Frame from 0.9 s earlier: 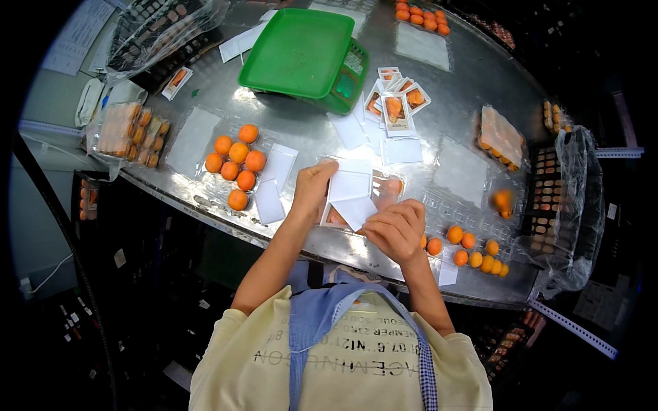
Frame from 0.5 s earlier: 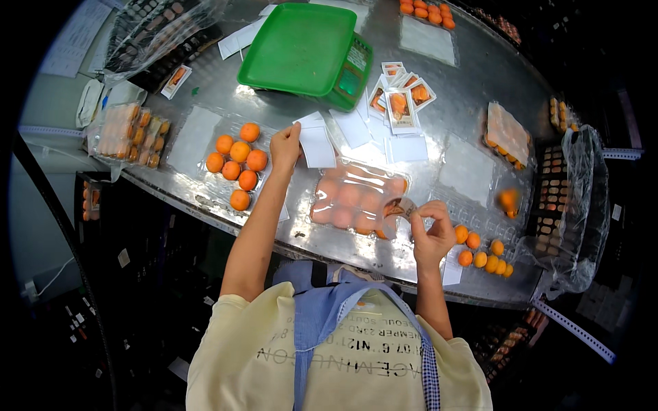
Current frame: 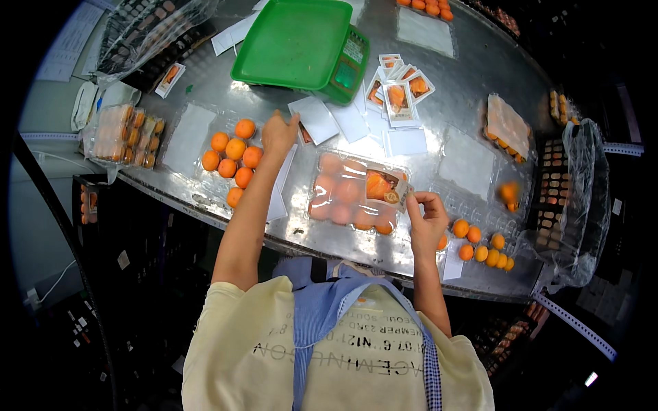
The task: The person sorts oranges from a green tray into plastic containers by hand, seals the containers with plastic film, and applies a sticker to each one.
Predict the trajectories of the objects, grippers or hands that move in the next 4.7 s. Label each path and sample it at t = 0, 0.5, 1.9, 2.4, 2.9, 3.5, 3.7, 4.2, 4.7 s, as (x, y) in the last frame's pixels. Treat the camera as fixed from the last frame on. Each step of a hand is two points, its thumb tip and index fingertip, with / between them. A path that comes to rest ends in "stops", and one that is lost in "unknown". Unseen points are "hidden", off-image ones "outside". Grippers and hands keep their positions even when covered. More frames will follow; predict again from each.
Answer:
clear plastic container of oranges: (358, 193) (358, 193) (358, 193) (358, 193) (358, 193) (361, 193) (365, 199) (325, 235) (176, 270)
sticker with orange picture: (386, 188) (371, 196) (359, 193) (359, 193) (359, 193) (360, 189) (363, 191) (330, 225) (192, 248)
left hand: (297, 115)/(284, 114) (358, 196)/(350, 196) (341, 188)/(332, 193) (340, 188)/(332, 192) (342, 189)/(332, 191) (342, 183)/(315, 165) (345, 178)/(313, 166) (302, 255)/(268, 212) (192, 276)/(188, 255)
right hand: (408, 198)/(411, 198) (397, 206)/(399, 206) (383, 197)/(387, 197) (382, 197)/(387, 197) (382, 196)/(387, 195) (394, 189)/(413, 179) (391, 194)/(402, 185) (372, 212)/(365, 194) (219, 252)/(226, 222)

